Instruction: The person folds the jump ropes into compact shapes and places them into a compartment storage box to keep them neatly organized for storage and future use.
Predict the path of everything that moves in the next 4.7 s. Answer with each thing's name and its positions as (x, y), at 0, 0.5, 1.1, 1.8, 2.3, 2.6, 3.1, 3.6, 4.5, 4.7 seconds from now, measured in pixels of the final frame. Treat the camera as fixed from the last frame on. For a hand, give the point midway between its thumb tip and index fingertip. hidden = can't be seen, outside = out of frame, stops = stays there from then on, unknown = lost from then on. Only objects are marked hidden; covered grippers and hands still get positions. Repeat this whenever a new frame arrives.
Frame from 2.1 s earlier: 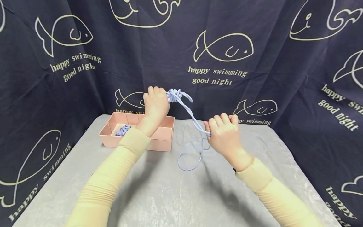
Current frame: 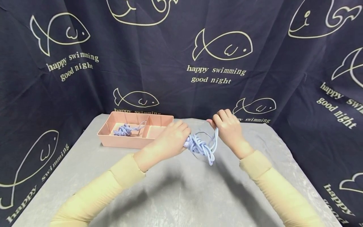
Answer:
light blue jump rope: (195, 144) (205, 152) (199, 150) (186, 119) (184, 106) (187, 106) (195, 119) (202, 142) (200, 168) (197, 172)
left hand: (191, 140) (201, 148) (192, 144) (177, 121) (181, 113) (187, 114) (194, 126) (201, 141) (195, 163) (191, 165)
right hand: (216, 120) (211, 117) (212, 110) (214, 121) (206, 130) (202, 135) (203, 131) (208, 121) (212, 117) (214, 114)

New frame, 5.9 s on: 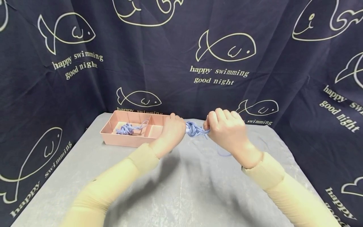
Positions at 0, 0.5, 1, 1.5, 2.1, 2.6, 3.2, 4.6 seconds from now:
light blue jump rope: (192, 129) (187, 115) (190, 113) (200, 123) (208, 154) (200, 159) (193, 144) (184, 115)
left hand: (183, 125) (178, 114) (182, 110) (192, 118) (204, 145) (196, 151) (186, 135) (176, 114)
right hand: (219, 120) (213, 134) (207, 144) (206, 137) (212, 127) (212, 123) (216, 123) (198, 145)

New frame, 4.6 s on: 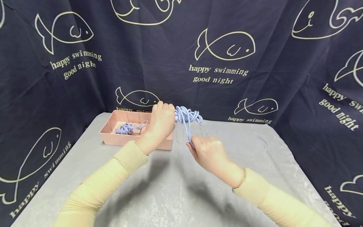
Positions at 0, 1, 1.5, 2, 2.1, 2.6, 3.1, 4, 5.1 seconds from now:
light blue jump rope: (183, 115) (178, 110) (183, 114) (195, 139) (195, 144) (191, 144) (190, 141) (189, 137) (186, 120)
left hand: (175, 114) (170, 111) (176, 114) (191, 134) (191, 139) (188, 142) (185, 142) (184, 137) (176, 120)
right hand: (197, 144) (198, 150) (197, 154) (202, 140) (202, 134) (206, 125) (206, 137) (214, 145) (199, 152)

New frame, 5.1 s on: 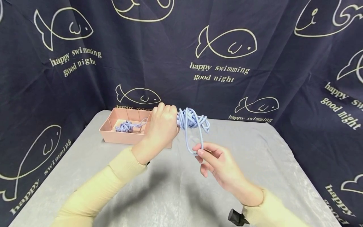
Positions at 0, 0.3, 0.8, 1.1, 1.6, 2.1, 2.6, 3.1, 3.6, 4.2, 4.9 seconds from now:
light blue jump rope: (187, 119) (187, 119) (189, 121) (189, 122) (186, 121) (188, 124) (192, 128) (192, 130) (189, 131) (192, 132) (192, 134)
left hand: (176, 119) (178, 119) (179, 119) (180, 120) (179, 121) (179, 123) (184, 127) (186, 128) (184, 128) (186, 131) (187, 132)
right hand: (199, 152) (201, 155) (202, 152) (206, 146) (210, 134) (213, 134) (219, 137) (218, 139) (214, 140) (217, 140) (222, 137)

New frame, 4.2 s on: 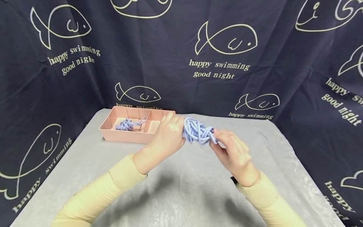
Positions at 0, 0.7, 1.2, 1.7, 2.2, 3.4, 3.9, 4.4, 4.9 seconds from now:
light blue jump rope: (192, 131) (192, 132) (195, 133) (192, 130) (188, 133) (188, 135) (190, 134) (191, 131) (180, 121)
left hand: (186, 129) (187, 130) (189, 129) (185, 126) (179, 125) (182, 124) (184, 126) (186, 128) (174, 120)
right hand: (217, 138) (222, 135) (220, 141) (217, 143) (219, 153) (208, 141) (208, 140) (211, 138) (218, 127)

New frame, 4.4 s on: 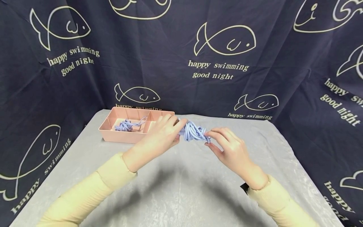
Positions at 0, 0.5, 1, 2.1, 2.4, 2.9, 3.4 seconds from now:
light blue jump rope: (190, 131) (179, 121) (167, 114) (160, 120) (163, 118) (163, 119) (165, 122)
left hand: (184, 128) (173, 120) (162, 115) (156, 122) (159, 120) (160, 120) (166, 124)
right hand: (210, 139) (216, 128) (222, 125) (223, 137) (221, 137) (217, 138) (217, 137)

